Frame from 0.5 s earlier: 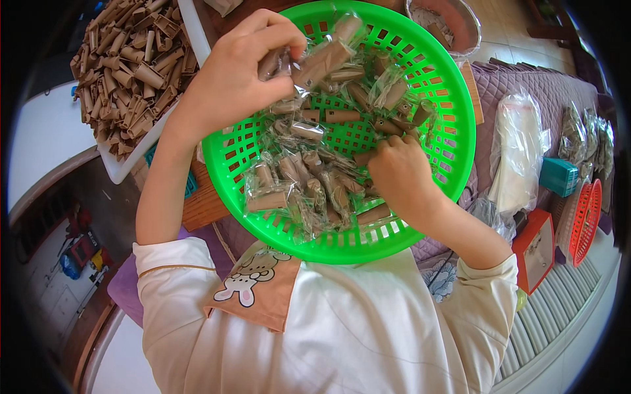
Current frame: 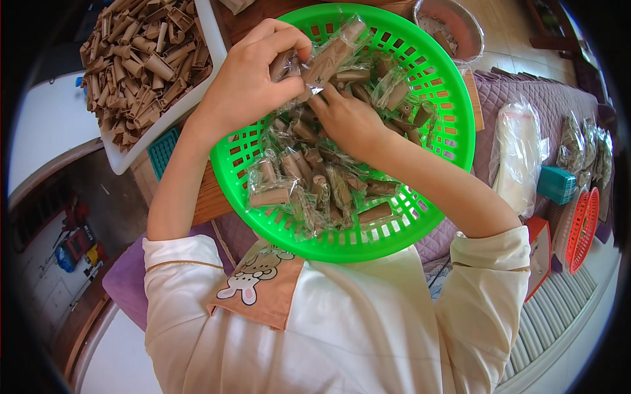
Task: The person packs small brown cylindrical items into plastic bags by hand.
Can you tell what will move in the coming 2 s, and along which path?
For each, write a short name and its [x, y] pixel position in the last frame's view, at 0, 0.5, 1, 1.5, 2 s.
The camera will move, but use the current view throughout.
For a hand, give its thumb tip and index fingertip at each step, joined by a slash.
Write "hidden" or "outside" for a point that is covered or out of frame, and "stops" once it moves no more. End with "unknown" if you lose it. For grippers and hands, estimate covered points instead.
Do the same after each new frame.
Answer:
bunch of plastic-wrapped brown tubes: [319, 61] [307, 53] [283, 65] [343, 93] [355, 118]
left hand: [295, 78]/[298, 56] [293, 67]/[296, 43] [262, 86]/[266, 61] [324, 133]/[338, 106] [332, 128]/[335, 116]
right hand: [325, 120]/[314, 94] [319, 122]/[316, 110] [363, 136]/[362, 126] [406, 179]/[412, 158] [403, 109]/[400, 90]

